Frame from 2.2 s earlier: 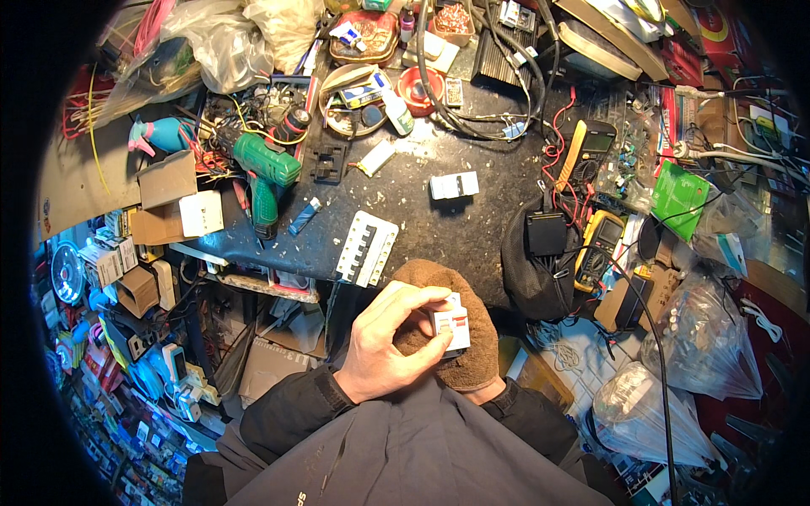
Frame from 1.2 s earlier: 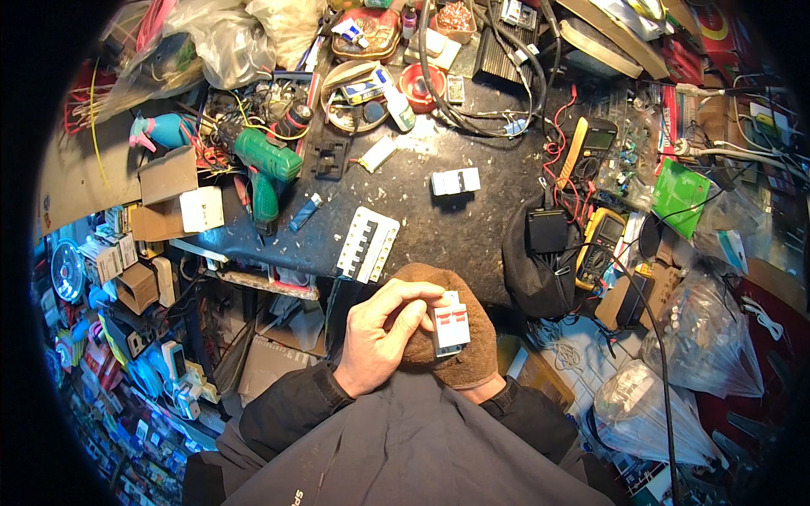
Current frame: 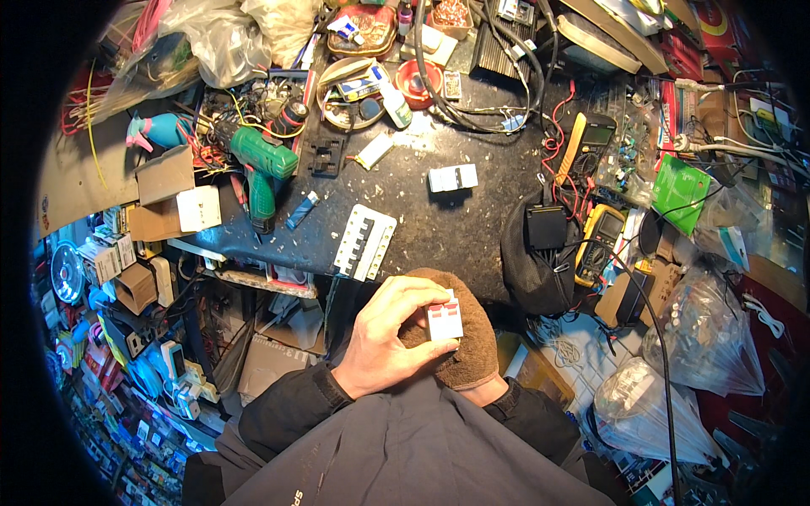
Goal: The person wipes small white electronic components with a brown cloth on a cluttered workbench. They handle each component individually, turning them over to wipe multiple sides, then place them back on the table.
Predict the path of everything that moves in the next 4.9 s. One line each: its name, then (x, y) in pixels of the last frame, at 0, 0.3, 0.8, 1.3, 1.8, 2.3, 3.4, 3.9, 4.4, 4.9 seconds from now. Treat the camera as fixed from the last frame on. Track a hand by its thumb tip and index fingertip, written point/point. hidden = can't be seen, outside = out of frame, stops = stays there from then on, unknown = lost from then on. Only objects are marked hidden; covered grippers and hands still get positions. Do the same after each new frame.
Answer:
left hand: (452, 343)/(445, 296) (450, 341)/(448, 302) (449, 341)/(452, 314) (452, 349)/(440, 300) (453, 352)/(445, 318) (455, 350)/(447, 301) (452, 344)/(453, 306) (440, 324)/(438, 302) (450, 350)/(448, 300) (442, 344)/(440, 300)
right hand: (415, 316)/(417, 291) (417, 316)/(416, 292) (414, 321)/(409, 295) (439, 314)/(428, 291) (429, 317)/(427, 291) (427, 318)/(424, 294) (421, 316)/(421, 288) (423, 316)/(428, 290) (427, 313)/(424, 283) (420, 312)/(420, 280)

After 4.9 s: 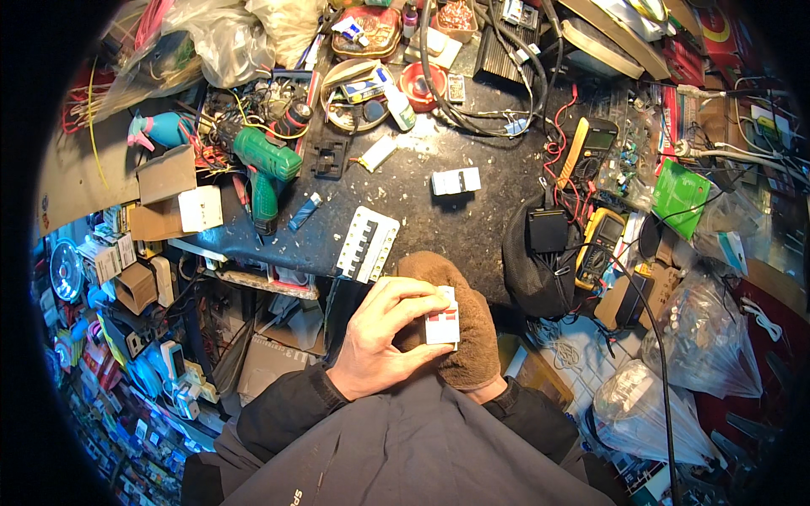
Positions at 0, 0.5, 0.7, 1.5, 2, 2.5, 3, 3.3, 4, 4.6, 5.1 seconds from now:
white circuit breaker with red switches: (442, 318) (432, 312) (431, 311) (429, 309) (432, 306) (427, 309) (430, 305) (434, 301) (431, 302) (430, 300) (426, 308)
brown cloth: (457, 319) (471, 314) (467, 311) (465, 310) (466, 308) (466, 310) (468, 307) (469, 305) (466, 301) (465, 300) (465, 308)
left hand: (445, 346)/(444, 303) (435, 338)/(434, 299) (434, 337)/(439, 302) (439, 333)/(432, 295) (438, 330)/(431, 290) (438, 332)/(430, 296) (439, 330)/(433, 293) (440, 328)/(431, 279) (433, 329)/(437, 293) (436, 326)/(430, 279) (421, 306)/(416, 289)
right hand: (423, 314)/(422, 283) (429, 333)/(433, 294) (416, 334)/(424, 268) (398, 333)/(423, 244) (408, 340)/(422, 268) (420, 317)/(435, 245) (419, 318)/(433, 244) (406, 329)/(428, 241) (427, 333)/(433, 286) (408, 335)/(422, 279) (423, 331)/(427, 280)

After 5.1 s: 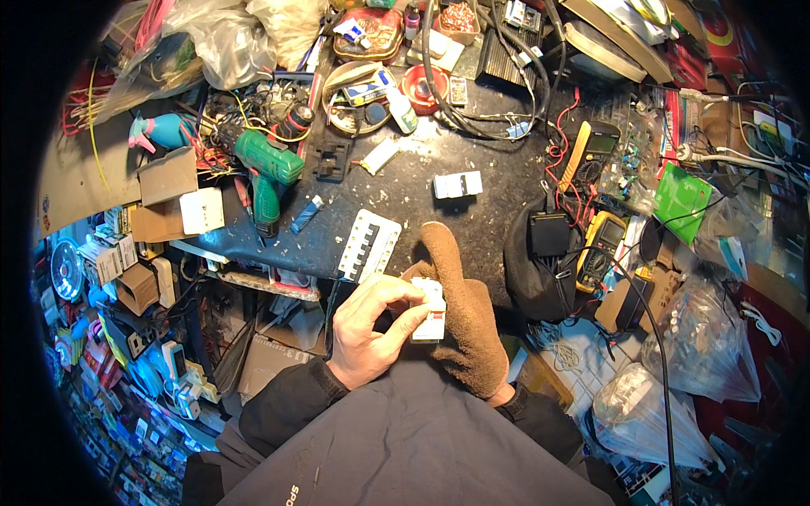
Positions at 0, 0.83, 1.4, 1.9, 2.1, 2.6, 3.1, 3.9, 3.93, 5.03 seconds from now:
left hand: (422, 310)/(417, 294) (438, 340)/(437, 304) (434, 334)/(429, 289) (433, 333)/(429, 289) (434, 334)/(427, 291) (434, 335)/(424, 289) (449, 354)/(442, 288) (446, 361)/(431, 276) (446, 363)/(431, 276) (422, 359)/(412, 274)
right hand: (424, 335)/(429, 284) (409, 311)/(428, 242) (415, 310)/(429, 245) (415, 335)/(429, 262) (417, 338)/(437, 253) (415, 337)/(425, 276) (430, 330)/(429, 293) (425, 325)/(426, 282) (425, 325)/(427, 283) (438, 311)/(442, 257)

